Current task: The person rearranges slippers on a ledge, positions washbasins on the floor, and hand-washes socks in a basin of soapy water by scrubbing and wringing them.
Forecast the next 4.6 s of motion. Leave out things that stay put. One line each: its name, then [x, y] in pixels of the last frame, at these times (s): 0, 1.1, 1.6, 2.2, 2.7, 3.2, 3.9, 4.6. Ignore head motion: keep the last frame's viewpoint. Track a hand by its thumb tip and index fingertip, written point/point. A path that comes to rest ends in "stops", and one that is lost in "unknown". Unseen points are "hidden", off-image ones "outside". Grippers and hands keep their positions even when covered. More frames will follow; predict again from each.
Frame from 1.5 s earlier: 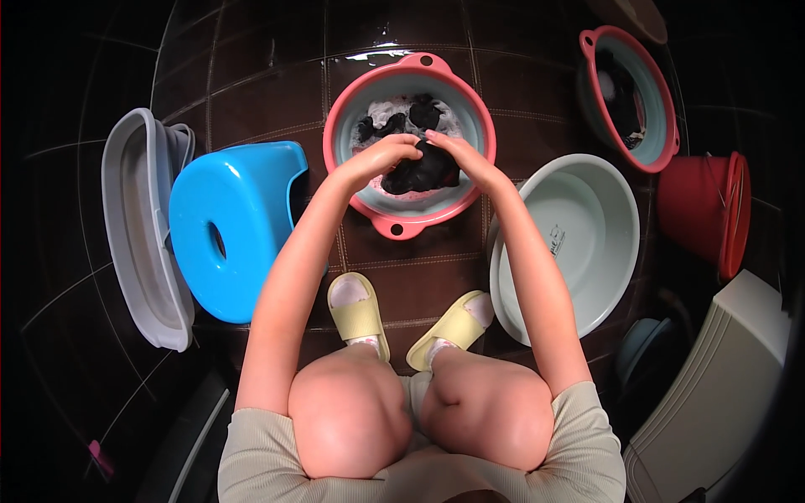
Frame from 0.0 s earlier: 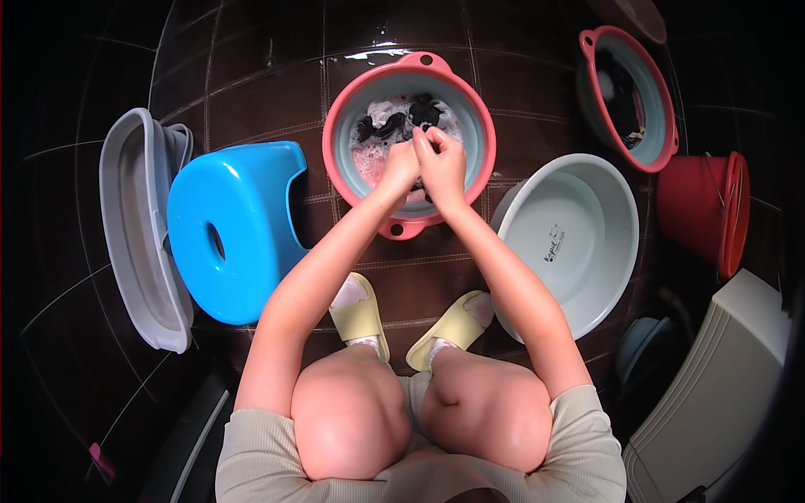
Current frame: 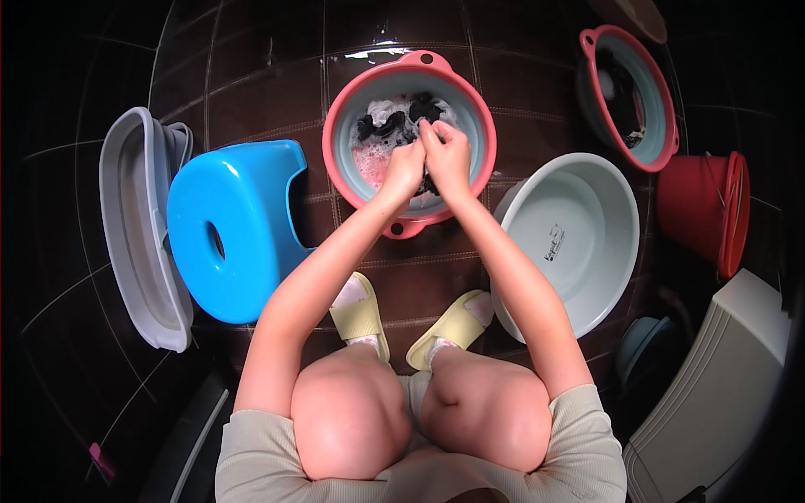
black sock: [425, 185] [421, 177] [407, 168] [415, 140] [412, 151] [414, 164] [416, 151] [400, 190]
left hand: [420, 136]/[432, 151] [409, 126]/[423, 151] [404, 128]/[416, 142] [390, 126]/[403, 128] [401, 150]/[404, 148] [406, 168]/[391, 151] [410, 129]/[417, 142] [405, 126]/[418, 152]
right hand: [417, 129]/[424, 148] [417, 120]/[417, 138] [411, 124]/[411, 141] [412, 151]/[418, 132] [443, 132]/[430, 138] [428, 154]/[436, 150] [432, 126]/[430, 134] [410, 123]/[415, 146]

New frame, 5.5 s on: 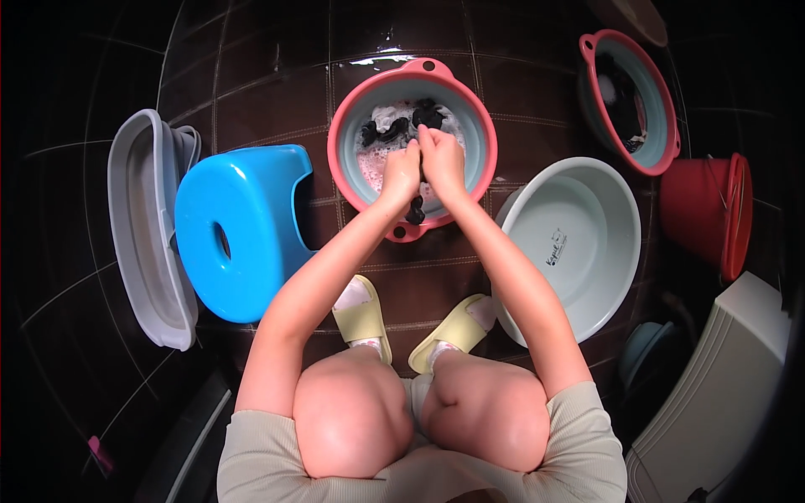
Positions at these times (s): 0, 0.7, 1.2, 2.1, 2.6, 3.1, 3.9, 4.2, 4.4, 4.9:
black sock: [416, 207] [414, 173] [409, 179] [416, 191] [419, 191] [417, 156] [398, 158] [408, 163] [430, 190] [419, 195]
left hand: [406, 141]/[419, 163] [395, 170]/[387, 167] [391, 172]/[383, 166] [412, 133]/[418, 144] [412, 133]/[419, 150] [412, 151]/[394, 150] [390, 140]/[387, 147] [413, 129]/[415, 141] [421, 136]/[431, 149] [411, 127]/[421, 149]
right hand: [415, 133]/[414, 149] [428, 165]/[435, 159] [428, 162]/[433, 160] [421, 130]/[421, 147] [420, 131]/[420, 149] [430, 130]/[431, 140] [426, 143]/[435, 152] [424, 129]/[424, 145] [425, 131]/[425, 148] [418, 127]/[417, 147]

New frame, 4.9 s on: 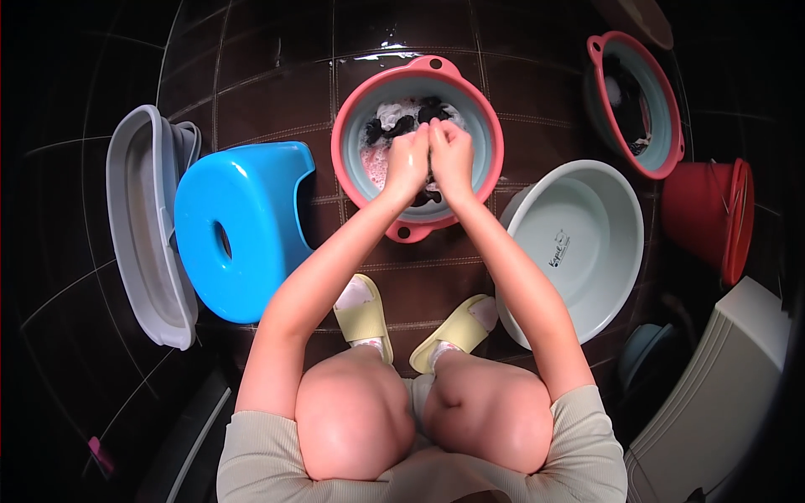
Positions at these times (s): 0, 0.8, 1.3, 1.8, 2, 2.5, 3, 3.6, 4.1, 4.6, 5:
black sock: [426, 194] [415, 195] [422, 160] [412, 168] [409, 164] [406, 170] [406, 166] [401, 199] [414, 187] [418, 161] [413, 169]
left hand: [420, 124]/[429, 147] [414, 133]/[426, 151] [396, 154]/[387, 153] [411, 167]/[396, 149] [406, 155]/[394, 151] [398, 165]/[384, 157] [404, 131]/[411, 147] [396, 134]/[411, 155] [407, 126]/[421, 148] [404, 145]/[394, 154] [401, 165]/[390, 159]
right hand: [427, 126]/[425, 145] [422, 132]/[425, 152] [451, 136]/[447, 141] [420, 166]/[431, 169] [419, 159]/[432, 157] [420, 164]/[437, 161] [406, 144]/[415, 158] [407, 143]/[403, 155] [414, 123]/[412, 140] [433, 132]/[428, 148] [430, 167]/[443, 169]

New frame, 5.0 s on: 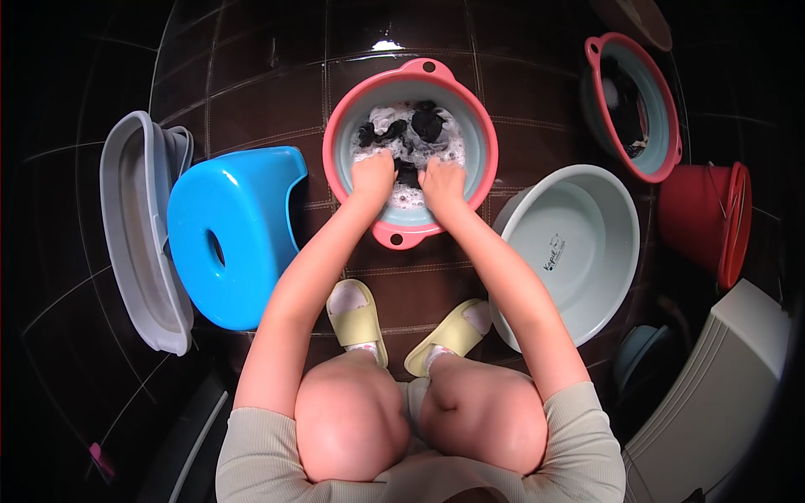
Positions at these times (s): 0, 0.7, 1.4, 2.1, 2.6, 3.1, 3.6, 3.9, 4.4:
black sock: [406, 172] [398, 159] [417, 186] [397, 181] [414, 159] [411, 161] [408, 164] [406, 194] [416, 206]
left hand: [394, 169]/[383, 163] [389, 125]/[396, 145] [405, 130]/[418, 150] [401, 130]/[410, 151] [382, 144]/[375, 155] [391, 161]/[396, 154] [409, 137]/[417, 145] [398, 129]/[411, 150] [403, 141]/[420, 157]
right hand: [423, 170]/[436, 172] [405, 135]/[410, 147] [412, 123]/[411, 139] [407, 131]/[405, 150] [434, 147]/[435, 150] [430, 160]/[444, 156] [421, 132]/[429, 150] [404, 142]/[406, 161] [411, 134]/[414, 156]

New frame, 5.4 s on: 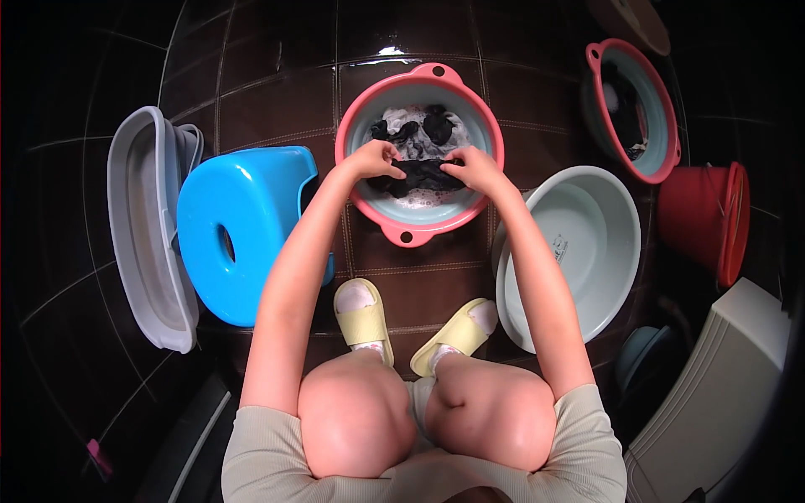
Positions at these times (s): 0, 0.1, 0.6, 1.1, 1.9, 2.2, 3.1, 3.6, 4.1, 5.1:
black sock: [421, 176] [417, 180] [418, 165] [414, 196] [425, 172] [411, 170] [419, 169] [410, 163] [402, 171] [422, 170]
left hand: [410, 176]/[399, 169] [390, 177]/[385, 166] [406, 155]/[407, 153] [419, 136]/[430, 154] [412, 174]/[387, 145] [398, 188]/[398, 150] [420, 193]/[416, 171] [399, 158]/[421, 152] [403, 153]/[413, 145] [418, 149]/[432, 162]
right hand: [439, 169]/[442, 167] [441, 176]/[448, 170] [441, 150]/[443, 156] [423, 138]/[422, 154] [445, 156]/[452, 156] [420, 186]/[418, 163] [429, 168]/[437, 160] [424, 182]/[430, 174] [431, 180]/[433, 174] [430, 178]/[427, 159]

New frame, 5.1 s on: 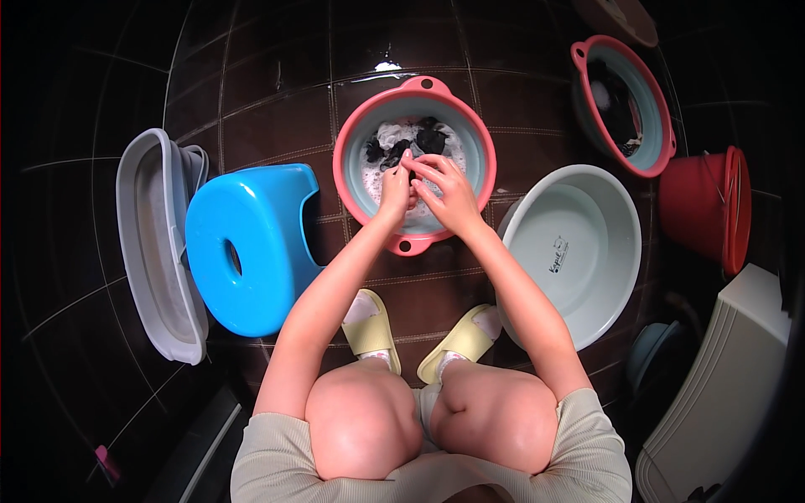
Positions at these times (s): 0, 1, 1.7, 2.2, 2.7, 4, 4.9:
black sock: [411, 179] [422, 172] [418, 172] [421, 160] [506, 183] [518, 238] [518, 238]
left hand: [407, 158]/[422, 170] [409, 154]/[416, 169] [414, 146]/[411, 144] [402, 137]/[401, 139] [500, 157]/[490, 153] [493, 181]/[491, 173] [388, 171]/[375, 152]
right hand: [418, 186]/[414, 168] [409, 176]/[430, 162] [433, 148]/[419, 175] [455, 148]/[433, 149] [523, 178]/[517, 173] [512, 174]/[510, 168] [395, 141]/[397, 138]

